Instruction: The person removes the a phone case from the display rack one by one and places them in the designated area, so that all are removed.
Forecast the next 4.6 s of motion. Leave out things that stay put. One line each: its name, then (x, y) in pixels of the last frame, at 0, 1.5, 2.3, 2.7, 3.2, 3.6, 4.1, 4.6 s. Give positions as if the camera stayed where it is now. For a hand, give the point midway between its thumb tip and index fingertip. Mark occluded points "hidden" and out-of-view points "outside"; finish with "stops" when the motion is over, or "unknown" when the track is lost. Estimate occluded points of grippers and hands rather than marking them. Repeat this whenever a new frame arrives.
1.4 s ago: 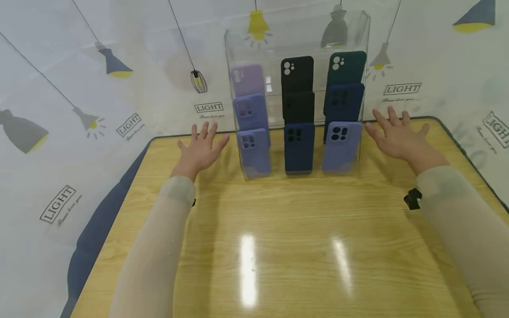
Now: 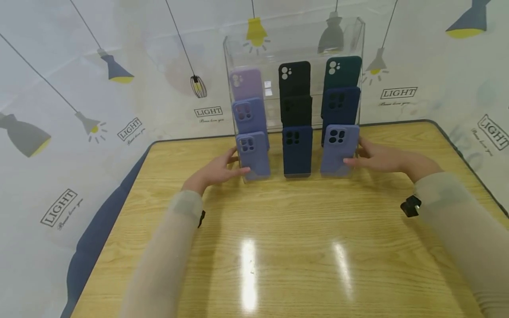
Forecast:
lavender phone case: (340, 150) (340, 150) (340, 150) (340, 150) (340, 150) (335, 153) (325, 148) (285, 168)
right hand: (344, 144) (341, 152) (342, 152) (345, 148) (350, 138) (346, 145) (332, 138) (296, 152)

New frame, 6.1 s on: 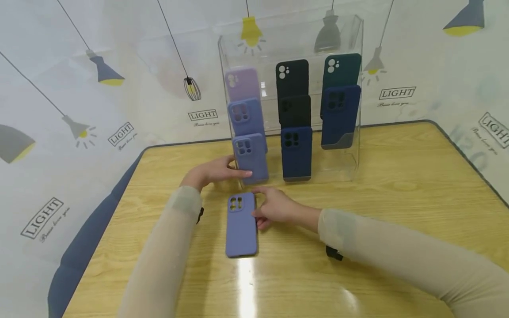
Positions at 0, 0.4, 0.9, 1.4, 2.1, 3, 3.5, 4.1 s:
navy blue phone case: (297, 154) (297, 154) (297, 154) (297, 154) (297, 154) (293, 157) (292, 144) (281, 154)
right hand: (252, 200) (255, 201) (267, 178) (294, 141) (305, 142) (306, 146) (307, 133) (296, 144)

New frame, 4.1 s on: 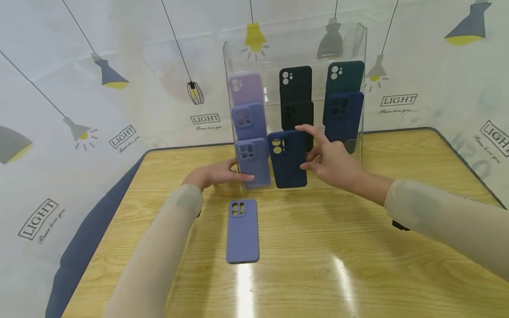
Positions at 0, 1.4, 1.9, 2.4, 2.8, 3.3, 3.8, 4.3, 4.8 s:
navy blue phone case: (288, 159) (278, 215) (277, 223) (275, 227) stops
right hand: (298, 148) (287, 196) (284, 202) (282, 206) (280, 206) (279, 207) (279, 208) (272, 170) (262, 144)

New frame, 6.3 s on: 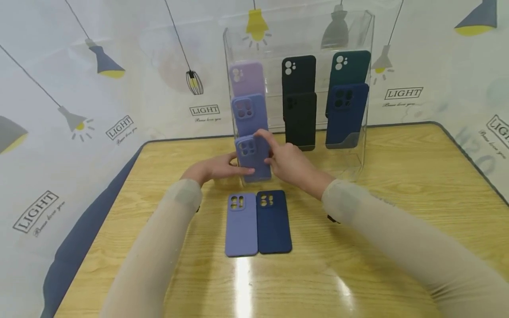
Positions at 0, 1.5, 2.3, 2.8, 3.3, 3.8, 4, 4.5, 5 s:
lavender phone case: (254, 158) (312, 221) (306, 218) (305, 221) stops
right hand: (261, 148) (314, 196) (311, 198) (310, 200) (311, 203) (314, 198) (318, 190) (330, 141) (353, 92)

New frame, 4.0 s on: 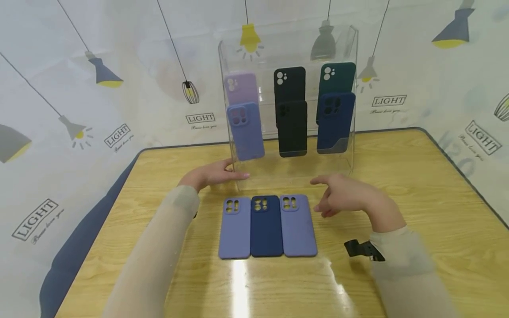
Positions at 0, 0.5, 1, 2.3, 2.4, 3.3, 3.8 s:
navy blue phone case: (336, 123) (336, 123) (336, 123) (333, 113) (338, 110) (335, 215) (334, 223)
right hand: (310, 192) (320, 146) (341, 100) (342, 104) (347, 102) (338, 191) (337, 200)

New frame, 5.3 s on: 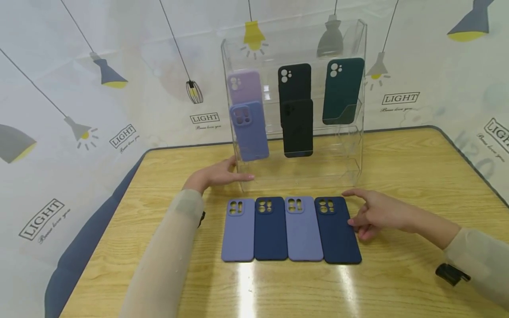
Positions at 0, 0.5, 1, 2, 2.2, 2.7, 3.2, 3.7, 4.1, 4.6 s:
right hand: (342, 206) (337, 178) (322, 137) (303, 111) (302, 113) (303, 117) (305, 120) stops

